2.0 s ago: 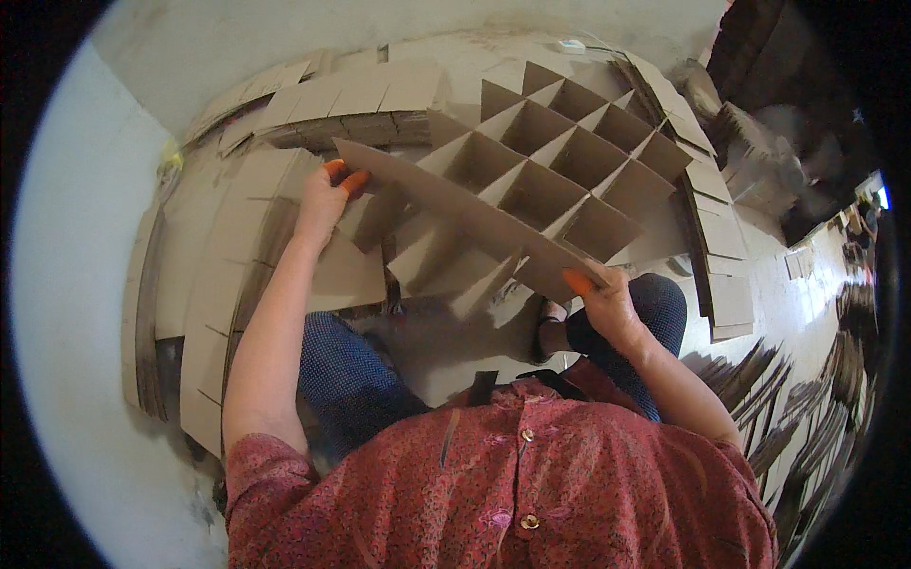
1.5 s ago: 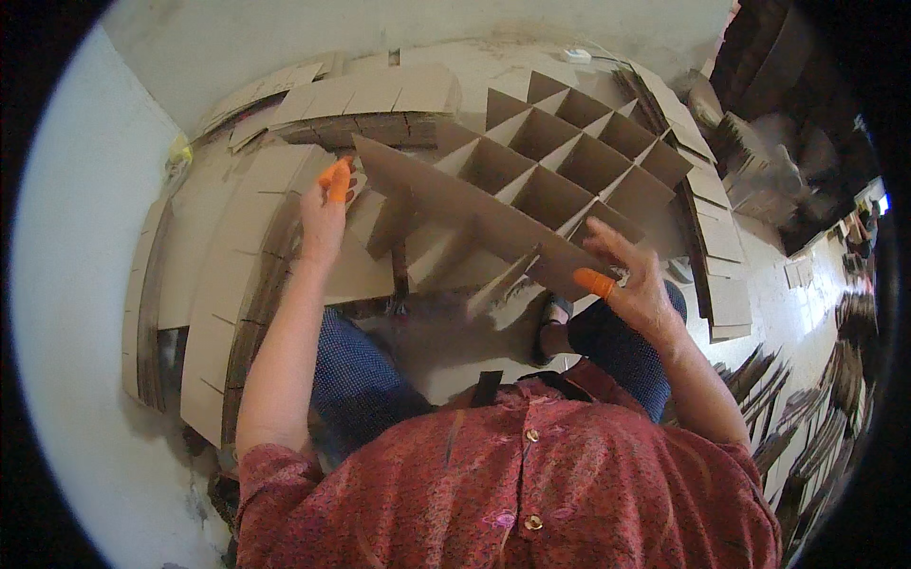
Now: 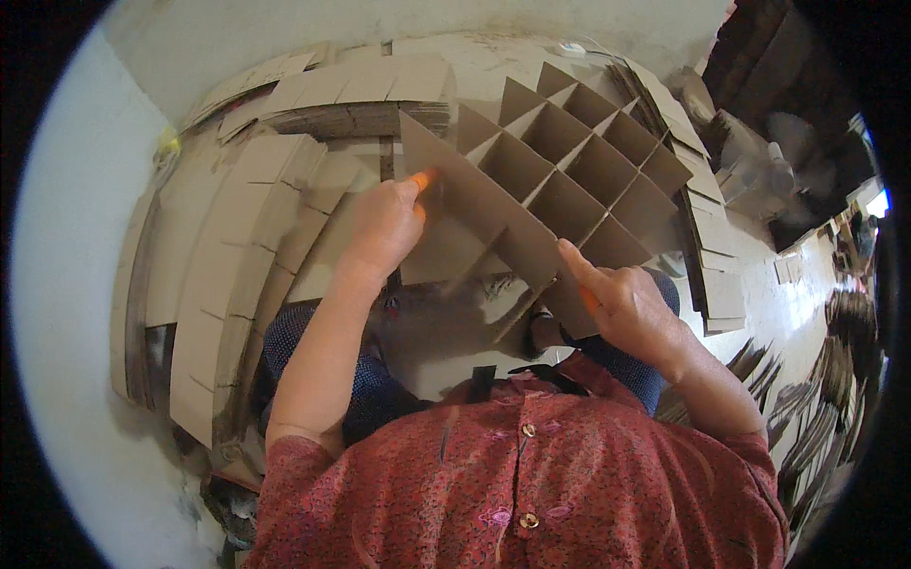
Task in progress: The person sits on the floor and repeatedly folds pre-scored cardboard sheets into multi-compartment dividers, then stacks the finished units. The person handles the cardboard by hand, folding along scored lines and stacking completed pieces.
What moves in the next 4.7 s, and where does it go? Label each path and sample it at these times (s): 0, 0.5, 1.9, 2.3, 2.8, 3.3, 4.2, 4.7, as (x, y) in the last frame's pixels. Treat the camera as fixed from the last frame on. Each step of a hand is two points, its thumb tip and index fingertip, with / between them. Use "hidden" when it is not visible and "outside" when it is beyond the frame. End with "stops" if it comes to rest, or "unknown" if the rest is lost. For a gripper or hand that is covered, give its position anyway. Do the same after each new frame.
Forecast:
cardboard divider grid: (555, 192) (543, 195) (614, 132) (690, 125) (697, 186) stops
slotted cardboard strip: (359, 83) (359, 83) (359, 83) (359, 83) (366, 83) (431, 147) (424, 147) (477, 207)
long slotted cardboard strip: hidden hidden hidden hidden hidden (239, 242) (283, 283) (459, 310)
left hand: (418, 207)/(422, 181) (456, 272)/(445, 258) (514, 312)/(522, 286) (490, 295)/(493, 280) (410, 113)/(407, 83) (476, 208)/(494, 187) (338, 216)/(323, 224) (451, 239)/(434, 216)
right hand: (593, 297)/(567, 242) (584, 289)/(562, 231) (652, 215)/(641, 168) (690, 215)/(693, 193) (679, 230)/(685, 199) (554, 218)/(536, 209) (536, 244)/(522, 230) (552, 267)/(550, 252)

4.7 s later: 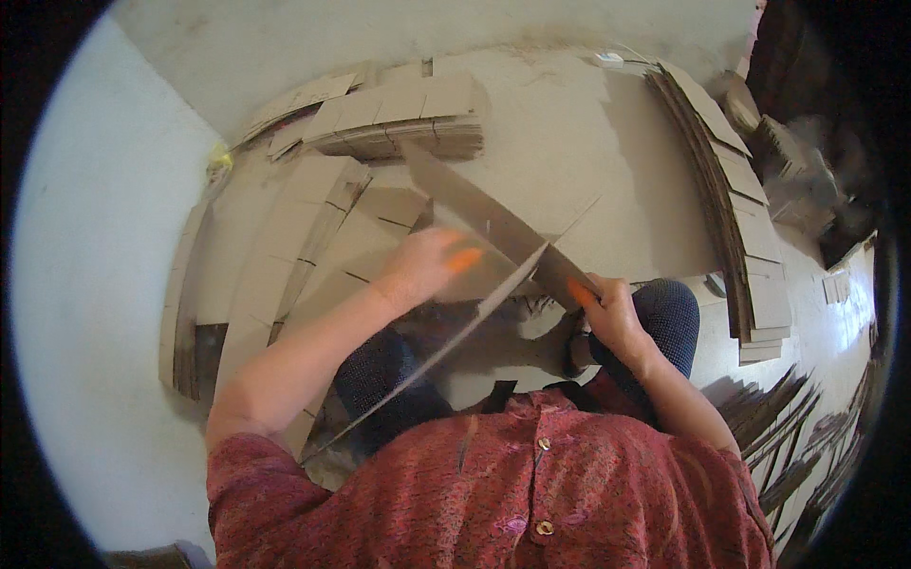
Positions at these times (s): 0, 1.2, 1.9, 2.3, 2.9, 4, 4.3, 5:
slotted cardboard strip: (498, 228) (500, 241) (485, 224) (481, 208) (511, 223) (645, 182) stops
long slotted cardboard strip: (463, 330) (518, 344) (515, 346) (504, 365) (515, 351) (583, 282) stops
long slotted cardboard strip: (278, 270) (453, 345) (519, 256) stops
long slotted cardboard strip: hidden (276, 278) (283, 268) (379, 335) (415, 308) (467, 286) (481, 246) (461, 234)
slotted cardboard strip: (391, 105) (391, 105) (391, 105) (391, 105) (391, 105) (518, 136) (588, 103) (613, 130)
left hand: (472, 259)/(459, 237) (497, 273)/(491, 265) (312, 223)/(305, 226) (424, 237)/(420, 226) (462, 212)/(461, 210) (535, 214)/(551, 184) (491, 239)/(483, 229) (449, 230)/(445, 218)
right hand: (573, 288)/(573, 273) (565, 269)/(558, 256) (561, 265)/(536, 219) (576, 269)/(546, 226) (582, 258)/(555, 222) (606, 140)/(590, 136) (690, 193)/(685, 174) (696, 215)/(690, 201)

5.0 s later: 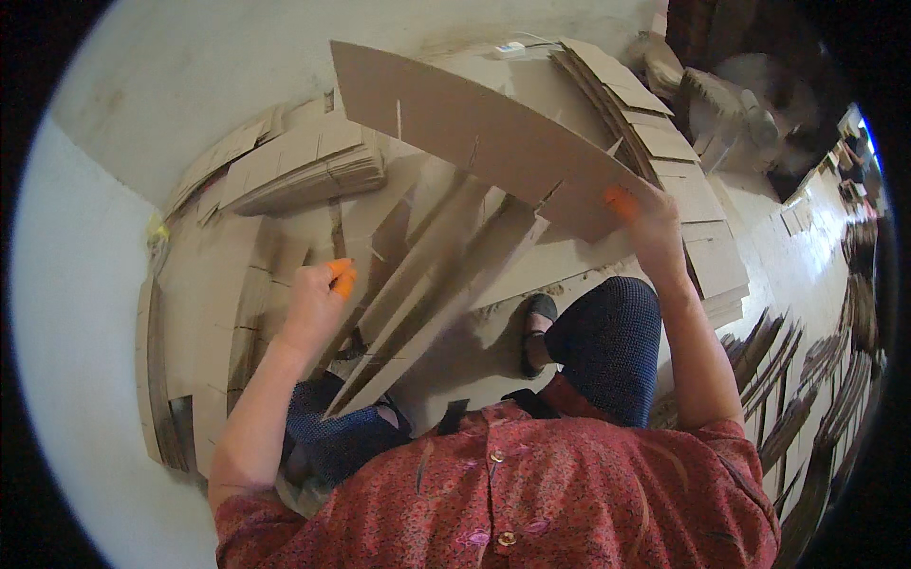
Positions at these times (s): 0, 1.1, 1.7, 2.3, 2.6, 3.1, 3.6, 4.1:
long slotted cardboard strip: (363, 277) (367, 260) (389, 251) (383, 252) (378, 245) (356, 258) stops
slotted cardboard strip: (491, 135) (503, 184) (495, 201) (503, 211) (495, 206) (468, 206) (471, 186) hidden
slotted cardboard strip: (292, 154) (292, 154) (292, 154) (292, 154) (292, 154) (292, 154) (295, 149) (435, 177)
cardboard divider grid: hidden hidden hidden hidden hidden (455, 231) (460, 212) (438, 255)
left hand: (353, 275)/(349, 262) (345, 275)/(342, 270) (378, 260)/(366, 234) (458, 258)/(439, 249) (407, 216)/(385, 211) (357, 180)/(338, 176) (333, 149)/(327, 143) (440, 256)/(459, 220)
right hand: (608, 200)/(600, 187) (617, 239)/(610, 232) (589, 262)/(585, 253) (585, 272)/(581, 265) (584, 270)/(582, 261) (566, 238)/(561, 234) (563, 208)/(565, 195) (526, 170)/(507, 169)

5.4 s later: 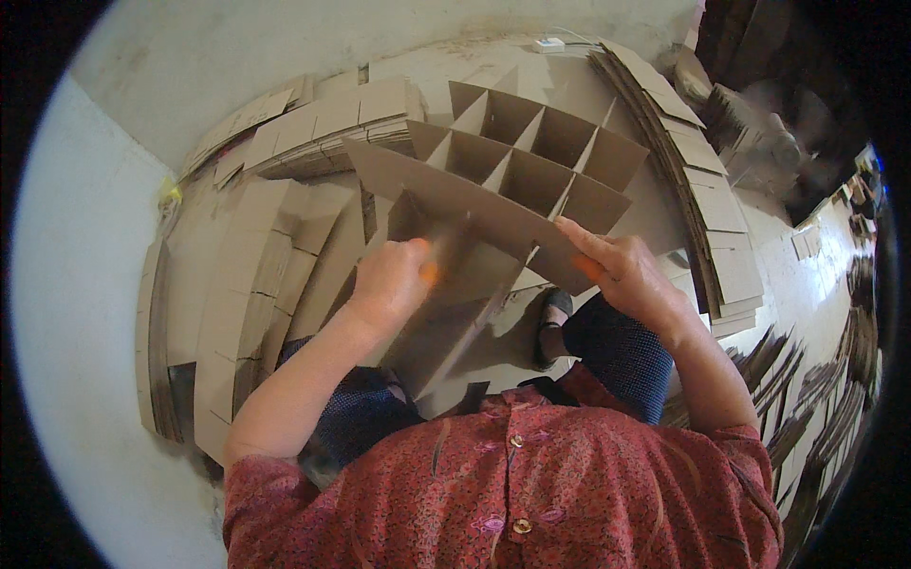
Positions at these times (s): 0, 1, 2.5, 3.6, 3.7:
slotted cardboard strip: (470, 206) (487, 208) (501, 179) hidden hidden
slotted cardboard strip: (327, 118) (327, 118) (451, 213) hidden hidden
cardboard divider grid: (498, 206) (500, 190) (501, 179) (529, 199) (535, 194)
left hand: (431, 267)/(416, 263) (350, 163)/(334, 149) (353, 174)/(350, 162) (501, 282)/(501, 245) (507, 290)/(508, 251)
right hand: (582, 264)/(560, 216) (587, 241)/(557, 204) (569, 279)/(566, 272) (521, 265)/(544, 227) (529, 262)/(541, 226)

